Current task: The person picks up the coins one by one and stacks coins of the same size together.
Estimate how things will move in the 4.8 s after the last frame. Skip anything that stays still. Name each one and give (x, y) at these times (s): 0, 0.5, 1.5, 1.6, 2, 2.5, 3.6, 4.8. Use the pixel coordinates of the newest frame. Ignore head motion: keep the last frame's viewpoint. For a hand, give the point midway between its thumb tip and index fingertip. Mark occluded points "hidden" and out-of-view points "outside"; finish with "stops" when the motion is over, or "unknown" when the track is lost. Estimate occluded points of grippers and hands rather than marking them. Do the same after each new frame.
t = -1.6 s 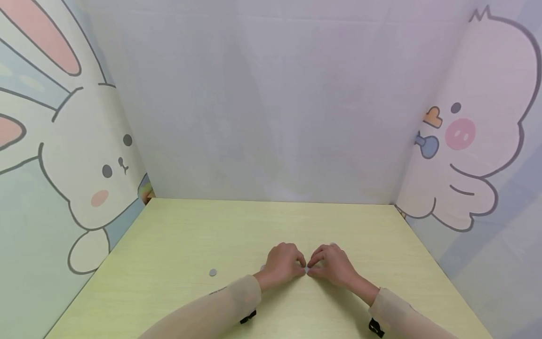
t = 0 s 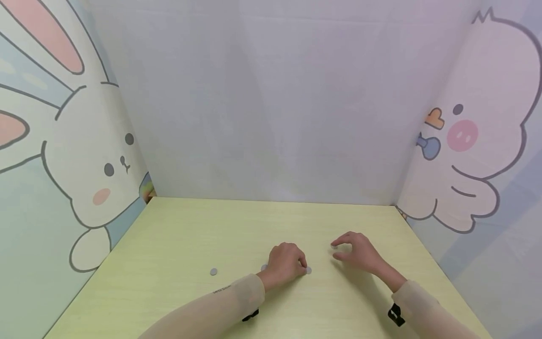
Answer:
small silver coin: (335, 248) (335, 248) (333, 244) (333, 244) (333, 245) (333, 246) (332, 255) (313, 269)
right hand: (335, 254) (339, 250) (336, 248) (336, 248) (335, 248) (335, 251) (333, 260) (316, 273)

